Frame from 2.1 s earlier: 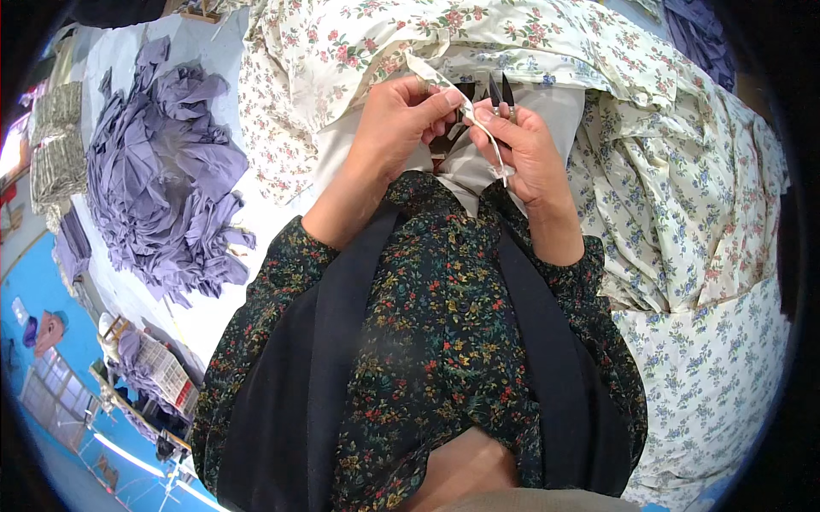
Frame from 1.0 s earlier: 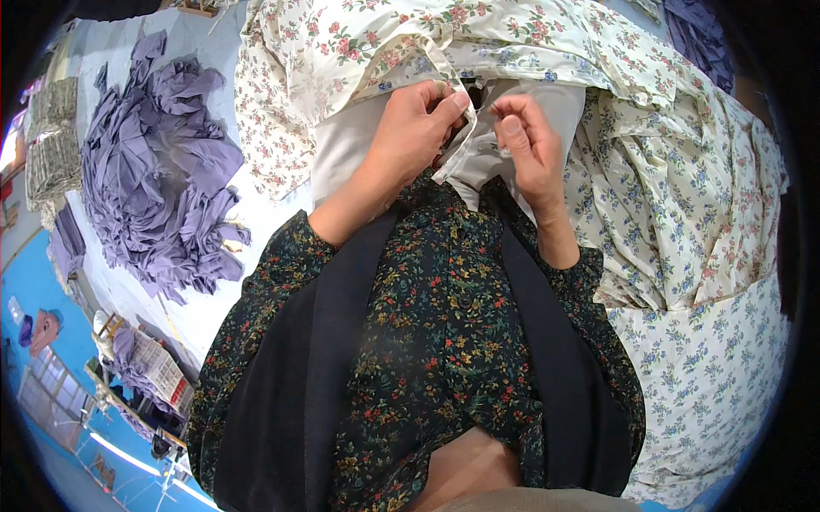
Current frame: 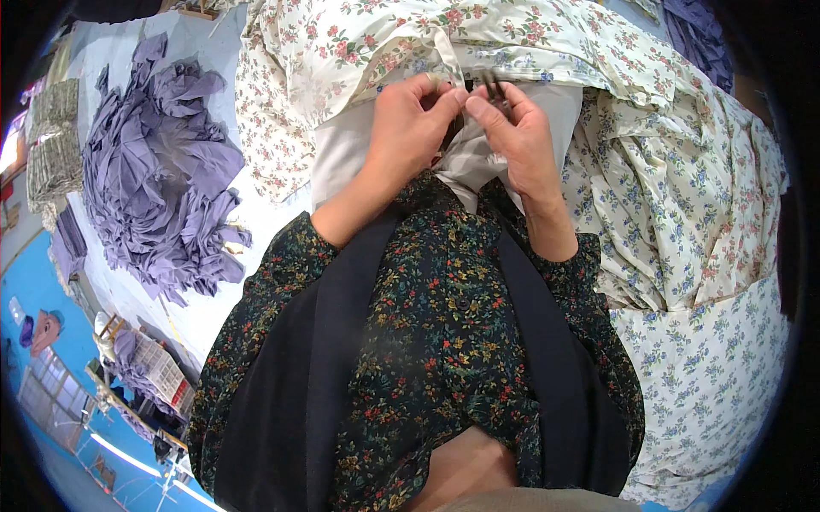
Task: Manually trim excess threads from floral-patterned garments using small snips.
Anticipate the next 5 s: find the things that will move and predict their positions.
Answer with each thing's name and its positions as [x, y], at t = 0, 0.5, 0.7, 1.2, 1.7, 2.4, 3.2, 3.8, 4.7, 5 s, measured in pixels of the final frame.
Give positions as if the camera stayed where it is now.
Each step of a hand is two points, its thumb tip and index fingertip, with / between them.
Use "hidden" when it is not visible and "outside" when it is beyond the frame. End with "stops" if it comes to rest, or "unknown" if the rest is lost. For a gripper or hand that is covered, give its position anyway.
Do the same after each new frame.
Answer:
small black thread snips: [496, 95] [510, 115] [523, 113] [496, 98] [534, 100] [521, 99] [521, 114] [533, 106] [508, 116] [518, 114]
left hand: [468, 97]/[460, 112] [464, 99]/[456, 111] [458, 93]/[450, 111] [465, 114]/[456, 121] [471, 111]/[464, 125] outside [469, 77]/[471, 79] [476, 91]/[476, 107] [461, 62]/[471, 77] [477, 98]/[467, 114]
right hand: [477, 103]/[472, 101] [487, 122]/[481, 118] [500, 120]/[493, 119] [481, 111]/[482, 113] [520, 116]/[510, 120] [508, 101]/[504, 101] [505, 126]/[501, 126] [512, 112]/[505, 114] [485, 125]/[484, 109] [495, 124]/[491, 117]

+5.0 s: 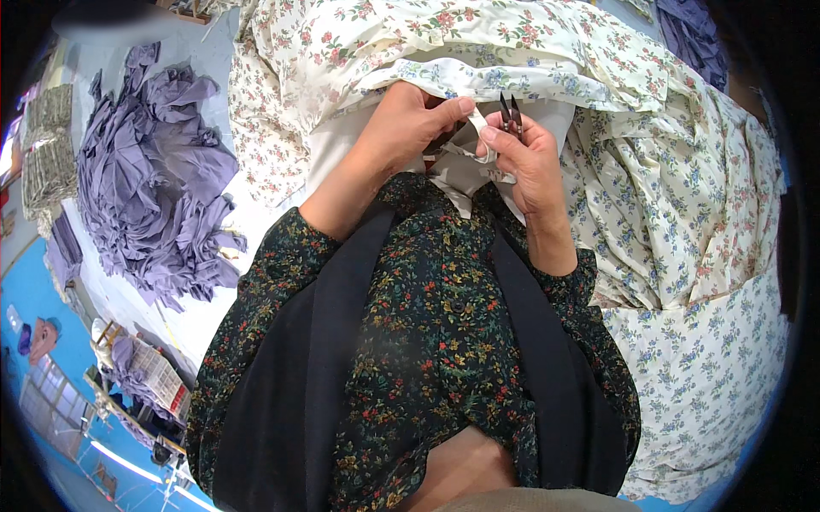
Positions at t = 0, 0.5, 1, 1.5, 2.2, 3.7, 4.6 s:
small black thread snips: [512, 119] [523, 122] [585, 66] [475, 100] [489, 157] [514, 119] [522, 122]
cream floral garment with ties: [429, 44] [427, 49] [414, 52] [409, 51] [415, 45] [430, 16] [404, 21]
left hand: [472, 104]/[462, 120] [429, 152]/[423, 142] [443, 94]/[447, 97] [442, 90]/[447, 91] [438, 95]/[449, 86] [413, 8]/[461, 26] [467, 98]/[490, 77]
right hand: [489, 130]/[485, 123] [501, 132]/[496, 126] [591, 72]/[566, 51] [472, 105]/[489, 95] [453, 173]/[459, 168] [493, 136]/[488, 136] [507, 129]/[492, 137]

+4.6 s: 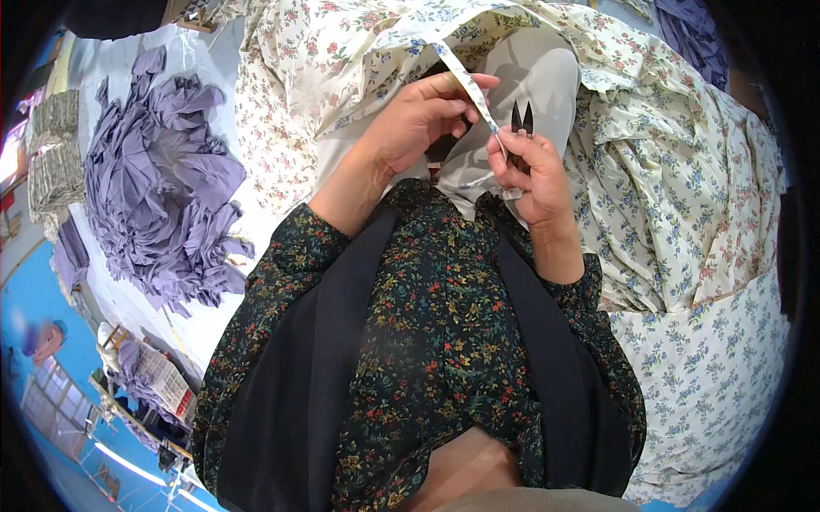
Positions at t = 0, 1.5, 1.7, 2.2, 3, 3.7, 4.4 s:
small black thread snips: [521, 129] [518, 134] [516, 132] [522, 131] [528, 111] [506, 125] [498, 125]
cream floral garment with ties: [404, 32] [389, 35] [392, 35] [382, 47] stops
left hand: [467, 106]/[490, 85] [428, 69]/[432, 77] [435, 75]/[439, 86] [462, 104]/[458, 115] [468, 126]/[463, 129] [464, 114]/[464, 122] [468, 122]/[468, 126]
right hand: [507, 136]/[493, 145] [496, 136]/[487, 134] [497, 135]/[487, 134] [503, 138]/[496, 134] [504, 116]/[499, 114] [502, 121]/[498, 117] [492, 128]/[487, 121]

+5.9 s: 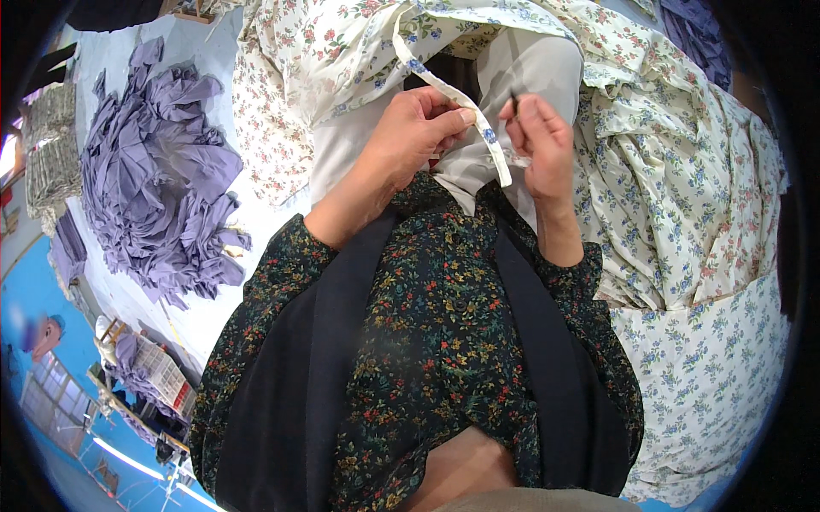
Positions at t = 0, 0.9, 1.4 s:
small black thread snips: [516, 105] [518, 36] hidden
cream floral garment with ties: [378, 32] [342, 28] [317, 40]
left hand: [474, 115]/[471, 120] [391, 153]/[394, 154] [322, 134]/[298, 103]
right hand: [510, 113]/[501, 113] [507, 42]/[503, 21] outside

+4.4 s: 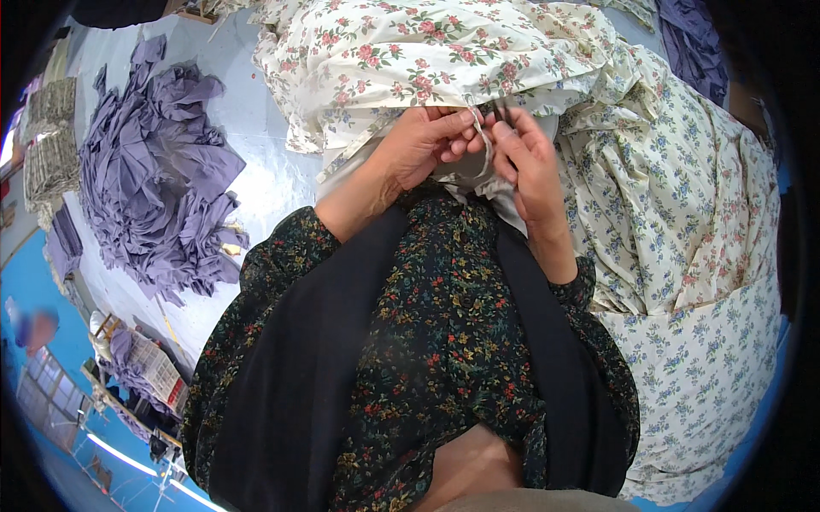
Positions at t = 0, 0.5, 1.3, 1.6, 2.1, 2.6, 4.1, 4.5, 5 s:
small black thread snips: [502, 116] [484, 119] [478, 106] [475, 101] [464, 98] [504, 101] [506, 118] [528, 114] [499, 119]
cream floral garment with ties: [433, 60] [428, 62] [430, 52] [426, 50] [422, 50] [421, 48] [441, 52] stops
left hand: [469, 111]/[474, 130] [469, 110]/[464, 131] [439, 86]/[442, 84] [437, 84]/[440, 80] [435, 83]/[440, 81] [448, 108]/[464, 102] [475, 109]/[440, 33] [471, 107]/[434, 39] [472, 107]/[430, 49]
right hand: [500, 131]/[493, 122] [490, 127]/[498, 119] [529, 90]/[518, 82] [468, 103]/[483, 94] [461, 102]/[476, 92] [510, 93]/[486, 104] [485, 113]/[487, 107] [513, 117]/[508, 111] [496, 121]/[497, 116]

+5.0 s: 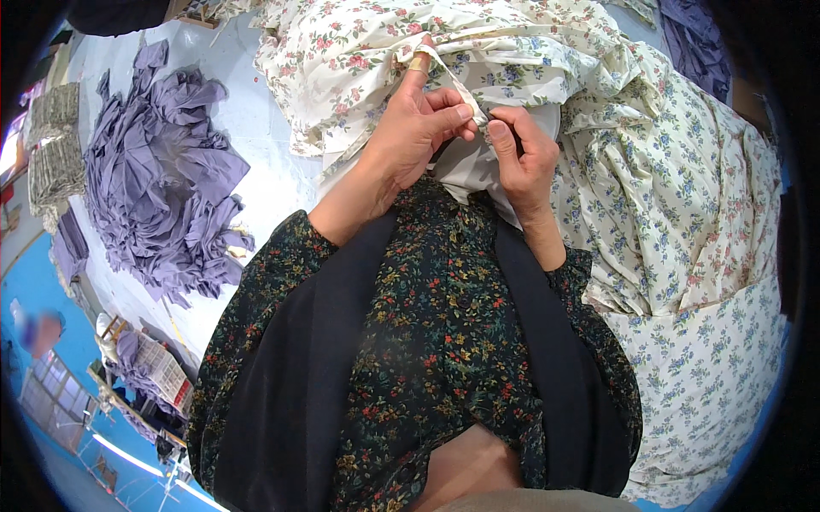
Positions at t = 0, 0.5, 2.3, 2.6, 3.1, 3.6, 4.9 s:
small black thread snips: [497, 120] [517, 129] [500, 129] [510, 134] [522, 129] [544, 155] [502, 110]
left hand: [469, 109]/[428, 51] [436, 76]/[399, 43] [476, 116]/[470, 125] [475, 116]/[472, 123] [480, 115]/[475, 129] [418, 65]/[424, 70] [405, 79]/[406, 69]
right hand: [494, 122]/[496, 117] [500, 136]/[494, 131] [498, 130]/[500, 128] [505, 127]/[502, 126] [502, 135]/[494, 127] [523, 159]/[520, 158] [481, 117]/[469, 115]

